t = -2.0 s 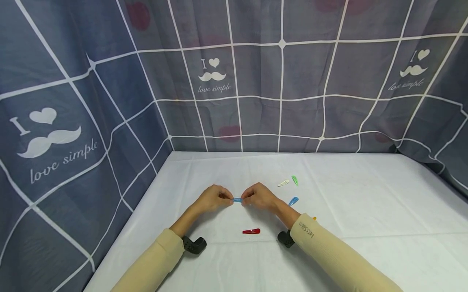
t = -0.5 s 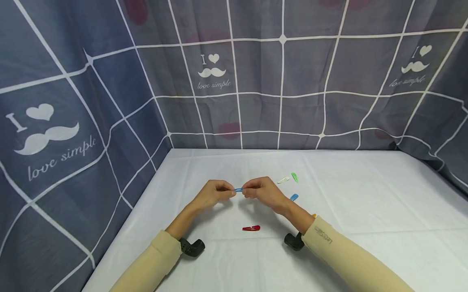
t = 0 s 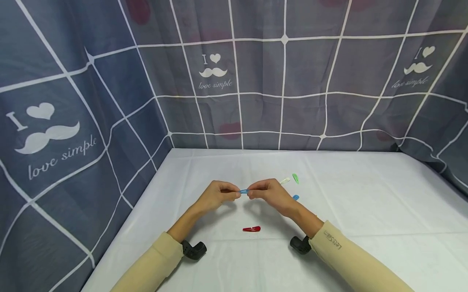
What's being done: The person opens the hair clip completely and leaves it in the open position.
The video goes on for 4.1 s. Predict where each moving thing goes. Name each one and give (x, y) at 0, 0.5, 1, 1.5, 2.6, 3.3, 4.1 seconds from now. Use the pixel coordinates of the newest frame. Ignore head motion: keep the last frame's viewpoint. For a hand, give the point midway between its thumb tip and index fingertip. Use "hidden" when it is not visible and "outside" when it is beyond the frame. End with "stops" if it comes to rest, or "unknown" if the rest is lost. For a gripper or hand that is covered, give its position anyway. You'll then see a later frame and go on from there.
right hand: (246, 194) (247, 198) (248, 200) (248, 201) (249, 203) (249, 204) (244, 189)

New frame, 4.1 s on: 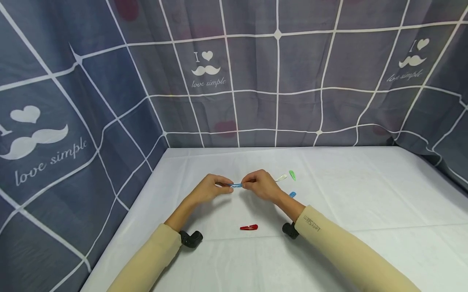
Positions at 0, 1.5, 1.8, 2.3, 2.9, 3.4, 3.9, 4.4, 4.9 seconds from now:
left hand: (231, 189) (230, 194) (230, 195) (230, 195) (229, 195) (233, 204) (240, 219) (243, 226) (242, 229)
right hand: (240, 188) (241, 193) (241, 194) (240, 194) (241, 194) (242, 200) (249, 213) (254, 225) (255, 228)

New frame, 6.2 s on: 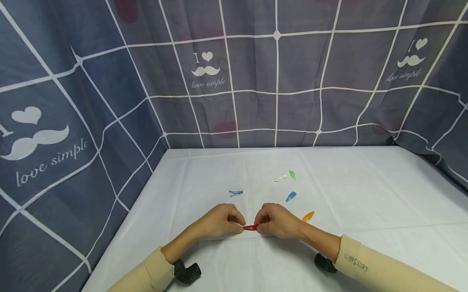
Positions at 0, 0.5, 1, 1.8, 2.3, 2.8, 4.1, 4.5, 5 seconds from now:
red snap hair clip: (250, 228) (250, 225) (249, 223) (244, 199) (242, 193) (242, 194) (243, 198) stops
left hand: (242, 231) (242, 233) (242, 230) (238, 205) (236, 197) (237, 198) (238, 202) stops
right hand: (257, 231) (256, 231) (254, 229) (247, 203) (244, 197) (245, 197) (245, 201) stops

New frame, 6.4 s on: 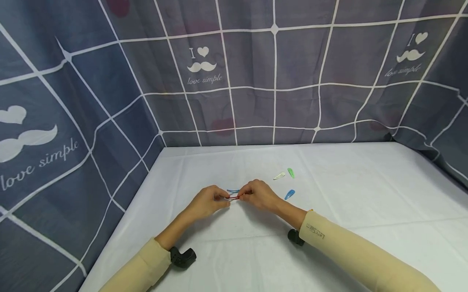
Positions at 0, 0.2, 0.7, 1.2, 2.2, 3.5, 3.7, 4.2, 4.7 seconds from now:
left hand: (228, 203) (227, 205) (227, 207) (227, 206) (227, 207) (233, 195) (240, 188) (262, 195) (288, 211)
right hand: (238, 200) (237, 203) (238, 204) (239, 203) (239, 203) (243, 200) (248, 196) (279, 190) (298, 199)

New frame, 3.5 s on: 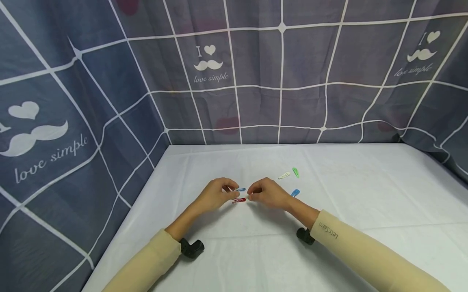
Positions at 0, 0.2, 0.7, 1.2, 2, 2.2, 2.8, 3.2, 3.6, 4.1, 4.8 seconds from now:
left hand: (238, 193) (245, 187) (266, 195) (293, 210) (307, 213) (310, 219) (309, 222) stops
right hand: (248, 199) (253, 195) (284, 190) (303, 199) (317, 205) (317, 208) (316, 210) (317, 211) stops

